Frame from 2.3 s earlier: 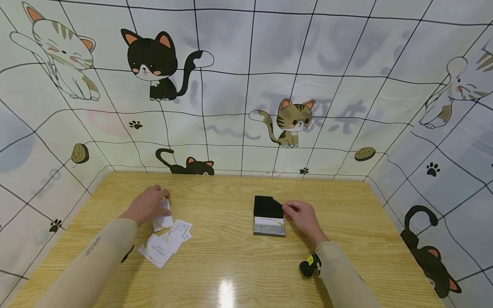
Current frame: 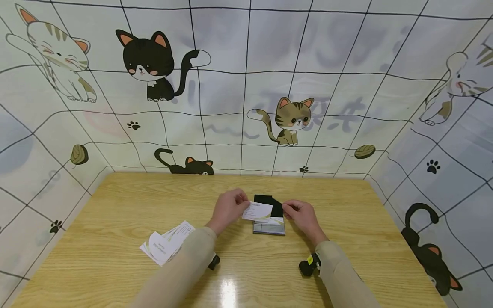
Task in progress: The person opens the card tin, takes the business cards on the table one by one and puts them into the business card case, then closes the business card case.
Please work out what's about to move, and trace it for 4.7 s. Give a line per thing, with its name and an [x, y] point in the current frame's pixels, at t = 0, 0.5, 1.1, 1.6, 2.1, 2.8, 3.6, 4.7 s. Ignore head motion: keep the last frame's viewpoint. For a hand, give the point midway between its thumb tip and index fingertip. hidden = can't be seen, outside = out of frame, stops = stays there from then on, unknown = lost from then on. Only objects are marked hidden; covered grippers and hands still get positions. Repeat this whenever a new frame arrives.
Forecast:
white business card: [257, 211] [267, 213] [269, 215] [269, 217] [269, 220] stops
left hand: [252, 204] [258, 208] [262, 207] [262, 211] [261, 217] [262, 218] [251, 213] [177, 227]

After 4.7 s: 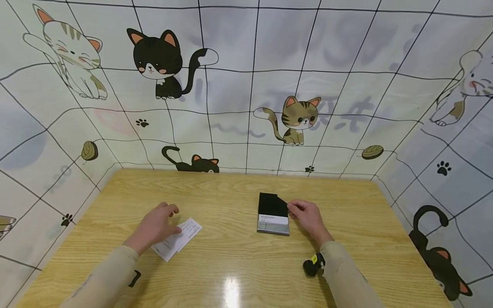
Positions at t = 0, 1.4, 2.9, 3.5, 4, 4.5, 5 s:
white business card: [166, 247] [168, 242] [256, 215] [268, 212] [272, 213] stops
left hand: [182, 224] [169, 229] [251, 205] [262, 205] [265, 207] [268, 208] [268, 210]

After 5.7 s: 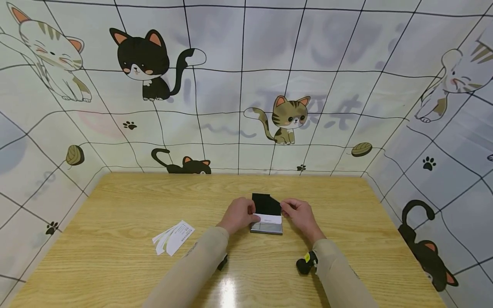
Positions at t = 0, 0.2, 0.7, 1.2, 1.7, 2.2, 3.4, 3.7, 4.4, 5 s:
white business card: [179, 238] [179, 238] [179, 238] [179, 238] [179, 238] [181, 237] [180, 239] [189, 230] [224, 221] [249, 212]
left hand: [260, 218] [259, 218] [258, 216] [233, 215] [205, 225] [190, 236] [190, 224] [200, 215] [229, 207] [247, 203]

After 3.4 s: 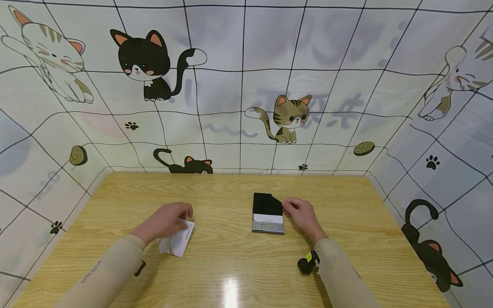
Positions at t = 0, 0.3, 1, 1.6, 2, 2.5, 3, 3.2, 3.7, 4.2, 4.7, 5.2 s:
white business card: [182, 239] [190, 230] [226, 221] [250, 211] [259, 210] [266, 211] [268, 213] [268, 215] [268, 216] stops
left hand: [191, 223] [201, 214] [231, 206] [249, 203] [256, 203] [261, 207] [263, 209] [264, 210] [265, 213] [264, 217] [263, 217] [243, 218]

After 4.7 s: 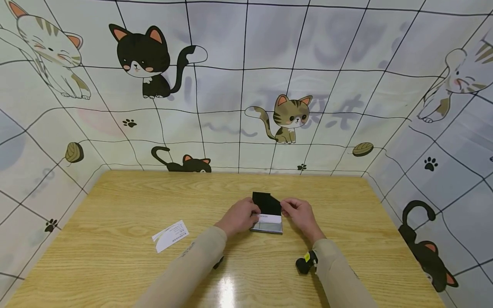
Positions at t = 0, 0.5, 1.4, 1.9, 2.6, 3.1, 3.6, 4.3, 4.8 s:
white business card: [170, 236] [170, 236] [172, 240] [173, 239] [174, 239] [176, 238] [198, 233] [225, 221] [248, 210]
left hand: [262, 217] [242, 218] [189, 234] [186, 235] [186, 233] [190, 229] [200, 221] [223, 213] [243, 205]

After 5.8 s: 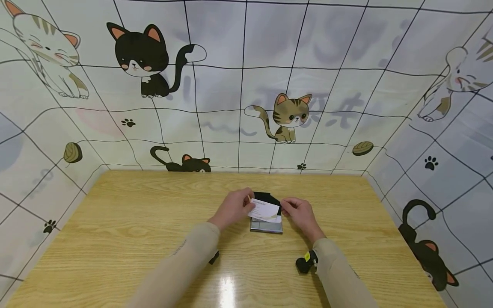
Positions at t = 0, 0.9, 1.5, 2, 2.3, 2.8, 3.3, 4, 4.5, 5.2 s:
left hand: [257, 203] [261, 208] [259, 212] [259, 217] [259, 217] [259, 216] [255, 218] [255, 223] [255, 215] [251, 210]

